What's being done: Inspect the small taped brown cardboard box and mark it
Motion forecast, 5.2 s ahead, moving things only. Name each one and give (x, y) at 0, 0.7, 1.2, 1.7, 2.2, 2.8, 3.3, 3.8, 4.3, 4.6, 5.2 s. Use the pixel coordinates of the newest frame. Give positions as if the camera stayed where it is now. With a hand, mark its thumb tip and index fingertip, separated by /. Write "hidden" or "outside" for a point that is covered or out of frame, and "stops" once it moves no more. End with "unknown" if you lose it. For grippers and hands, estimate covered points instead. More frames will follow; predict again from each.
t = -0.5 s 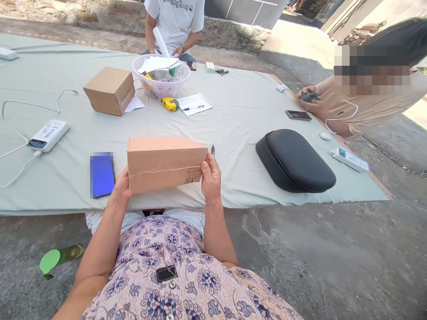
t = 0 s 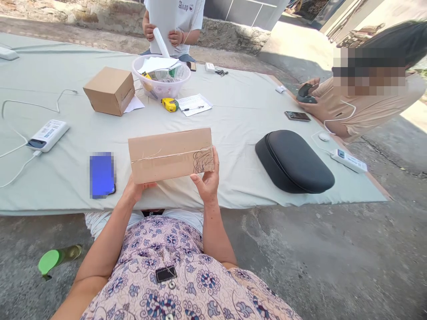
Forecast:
small taped brown cardboard box: (171, 156) (165, 153) (165, 151) (173, 151) (169, 152) (170, 153) (171, 149) (168, 149) stops
black marker pen: (212, 152) (212, 152) (212, 152) (212, 152) (212, 152) (212, 152) (208, 155) (206, 156) (225, 161) (157, 189) (171, 204)
left hand: (150, 167)/(151, 163) (161, 174)/(140, 148) (156, 176)/(143, 149) (154, 171)/(150, 156) (156, 163)/(141, 134) (159, 160)/(149, 137) (164, 173)/(148, 151) (164, 174)/(150, 152) stops
right hand: (189, 174)/(212, 147) (181, 168)/(201, 139) (186, 163)/(192, 143) (197, 159)/(198, 145) (194, 160)/(194, 146) (192, 159)/(194, 144) (203, 155)/(201, 142) (208, 163)/(204, 158) (227, 162)/(231, 149) (189, 175)/(193, 163) (204, 177)/(203, 170)

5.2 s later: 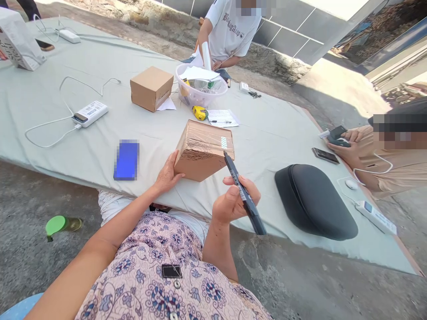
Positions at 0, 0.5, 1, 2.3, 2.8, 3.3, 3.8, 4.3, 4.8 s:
small taped brown cardboard box: (204, 150) (202, 147) (208, 146) (228, 149) stops
black marker pen: (244, 193) (275, 201) (225, 171) (231, 175) stops
smartphone with blue screen: (127, 160) (127, 160) (127, 160) (140, 164) (180, 162) (194, 167) (152, 156) (123, 158) (120, 159)
left hand: (183, 174)/(176, 150) (176, 169)/(175, 149) (169, 172)/(171, 151) (131, 156)/(134, 157) (168, 152)/(163, 149) (180, 160)/(178, 158) (140, 150)/(137, 147) (116, 148)/(115, 150) (185, 152)/(174, 116)
right hand: (232, 186)/(235, 178) (246, 193)/(241, 187) (221, 177)/(220, 166) (234, 177)/(239, 168) (213, 189)/(195, 174) (187, 201)/(188, 183) (213, 186)/(208, 176) (229, 179)/(227, 176) (233, 173)/(231, 171)

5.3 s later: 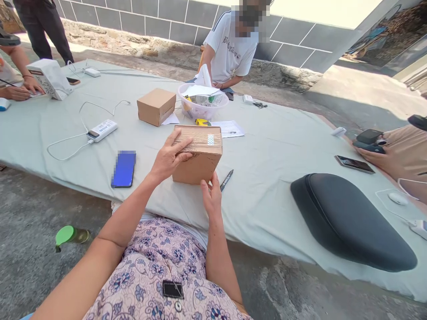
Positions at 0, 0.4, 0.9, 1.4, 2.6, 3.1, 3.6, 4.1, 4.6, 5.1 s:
small taped brown cardboard box: (197, 155) (187, 165) (194, 161) (194, 157) (192, 159) (193, 158) (196, 159) (198, 167) (197, 163) (194, 165)
left hand: (191, 153)/(191, 140) (165, 160)/(161, 150) (185, 154)/(183, 143) (174, 159)/(163, 137) (171, 157)/(167, 153) (171, 156)/(168, 151) (169, 168)/(167, 157) (179, 162)/(170, 158) (176, 168)/(173, 154) (175, 160)/(163, 150)
right hand: (205, 180)/(212, 168) (205, 168)/(206, 162) (201, 159)/(211, 156) (212, 174)/(228, 158) (209, 165)/(213, 168) (226, 117)/(234, 108) (217, 167)/(220, 158) (215, 170)/(219, 170) (207, 177)/(216, 171) (215, 173)/(218, 168)

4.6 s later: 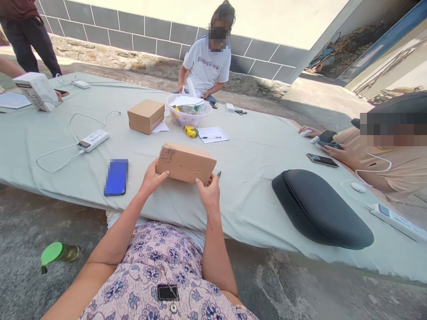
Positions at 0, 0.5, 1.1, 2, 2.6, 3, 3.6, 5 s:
small taped brown cardboard box: (185, 164) (183, 166) (186, 162) (177, 165) (181, 162) (177, 164) (182, 165) (186, 162)
left hand: (168, 172)/(164, 159) (166, 164)/(155, 156) (171, 174)/(161, 160) (163, 175)/(150, 156) (159, 151)/(157, 147) (154, 160)/(152, 154) (160, 158)/(157, 155) (167, 147)/(164, 145)
right hand: (197, 178)/(206, 173) (204, 174)/(207, 170) (195, 177)/(206, 172) (189, 182)/(201, 170) (200, 170)/(202, 166) (198, 177)/(201, 169) (205, 171)/(205, 166) (209, 155)/(209, 155)

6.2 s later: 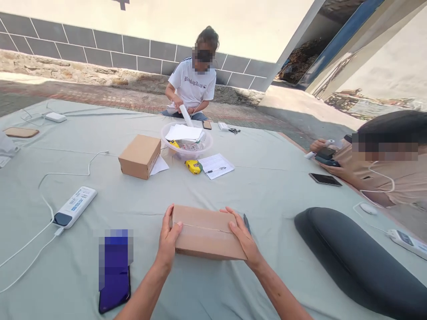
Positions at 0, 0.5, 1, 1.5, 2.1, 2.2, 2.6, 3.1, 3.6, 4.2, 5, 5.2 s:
small taped brown cardboard box: (207, 233) (203, 251) (204, 269) (203, 270) (203, 268) (202, 269) (202, 269) (206, 276) (206, 274) (208, 276) (208, 264) (209, 267)
left hand: (180, 220)/(173, 206) (174, 239)/(167, 223) (183, 239)/(169, 237) (186, 241)/(174, 240) (184, 240)/(175, 242) (184, 239)/(174, 241) (183, 240)/(174, 240) (192, 240)/(191, 240) (194, 232)/(190, 239) (196, 234)/(190, 238) (196, 224)/(187, 227) (208, 237)/(198, 226)
right hand: (233, 217)/(226, 207) (229, 232)/(221, 226) (232, 228)/(228, 239) (232, 231)/(231, 245) (230, 230)/(230, 243) (231, 230)/(230, 243) (231, 231)/(230, 245) (211, 238)/(214, 248) (223, 235)/(234, 255) (235, 252)/(228, 248) (239, 296)/(235, 237) (241, 285)/(234, 238)

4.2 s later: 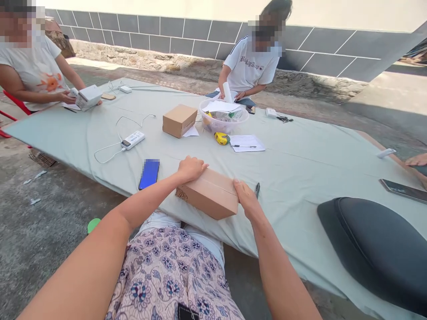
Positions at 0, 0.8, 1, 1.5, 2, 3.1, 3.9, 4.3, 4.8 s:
small taped brown cardboard box: (208, 193) (211, 186) (211, 187) (208, 186) (207, 186) (218, 175) (218, 179) (216, 176) (218, 174)
left hand: (208, 164)/(203, 170) (210, 160)/(202, 165) (216, 167)/(210, 165) (228, 205)/(230, 175) (224, 205)/(231, 182) (210, 185)/(212, 168) (207, 185)/(213, 181) (206, 179)/(211, 176) (199, 166)/(201, 150)
right hand: (233, 177)/(230, 185) (226, 195)/(239, 178) (230, 192)/(238, 179) (234, 192)/(232, 179) (225, 208)/(224, 199) (221, 189)/(218, 183) (237, 198)/(234, 194) (236, 184)/(241, 165) (237, 170)/(232, 160)

